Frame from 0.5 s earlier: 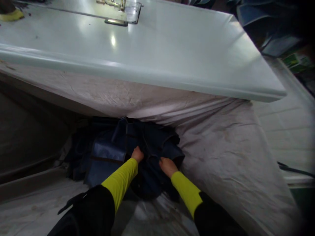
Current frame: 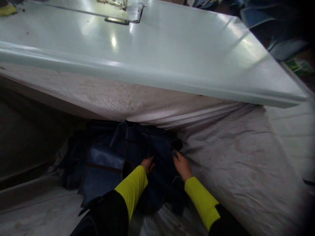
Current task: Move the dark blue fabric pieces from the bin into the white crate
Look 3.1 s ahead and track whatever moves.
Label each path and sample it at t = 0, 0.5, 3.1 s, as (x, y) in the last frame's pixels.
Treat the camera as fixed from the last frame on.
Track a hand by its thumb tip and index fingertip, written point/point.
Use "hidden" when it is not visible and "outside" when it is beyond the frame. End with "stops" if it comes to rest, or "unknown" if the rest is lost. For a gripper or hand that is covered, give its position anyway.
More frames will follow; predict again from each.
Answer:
bundle of dark blue denim pieces: (158, 165) (146, 169) (129, 175)
left hand: (152, 156)/(155, 162) (143, 157)/(146, 159) (117, 182)/(119, 174)
right hand: (174, 156)/(173, 151) (154, 178)/(153, 165) (113, 221)/(108, 212)

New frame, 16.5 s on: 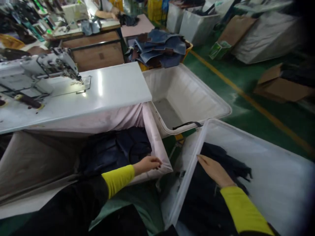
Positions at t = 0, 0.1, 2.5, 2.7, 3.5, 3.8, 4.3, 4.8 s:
bundle of dark blue denim pieces: (118, 149) (118, 149) (116, 155) (117, 154) (137, 145) (130, 143) (115, 150) (111, 153)
left hand: (158, 165)/(161, 165) (120, 166)/(121, 166) (97, 154)/(95, 154) (100, 152)/(99, 152) (125, 146)/(126, 146) (120, 145)/(120, 140) (111, 155)/(113, 154) unknown
right hand: (197, 159)/(195, 157) (179, 143)/(180, 141) unknown

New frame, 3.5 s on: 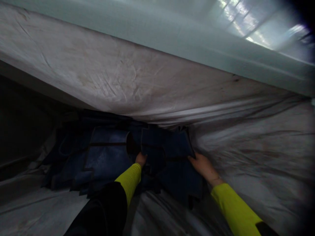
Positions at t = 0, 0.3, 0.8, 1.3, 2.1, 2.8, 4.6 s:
bundle of dark blue denim pieces: (166, 161) (166, 159) (128, 156) (118, 159) (117, 161) (125, 155) (205, 221)
left hand: (148, 156)/(146, 154) (156, 167)/(155, 150) (127, 181)/(129, 172) unknown
right hand: (189, 155)/(190, 155) (182, 151)/(183, 153) (119, 159)/(127, 155) (130, 149)/(132, 147) (137, 151)/(141, 148) (122, 153)/(129, 151) unknown

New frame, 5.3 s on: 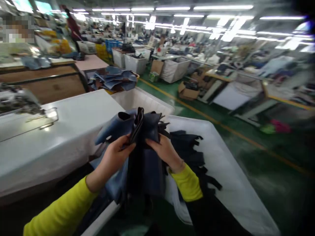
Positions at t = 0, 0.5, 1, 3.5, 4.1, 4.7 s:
bundle of dark blue denim pieces: (135, 151) outside hidden hidden hidden hidden
bundle of dark blue denim pieces: (50, 195) (50, 195) (50, 195) (93, 182) (95, 186) (87, 186)
left hand: (136, 143)/(134, 144) outside/(305, 142) (133, 192)/(133, 188) (110, 181)/(107, 176) (71, 213)/(68, 209) (100, 202)/(104, 201)

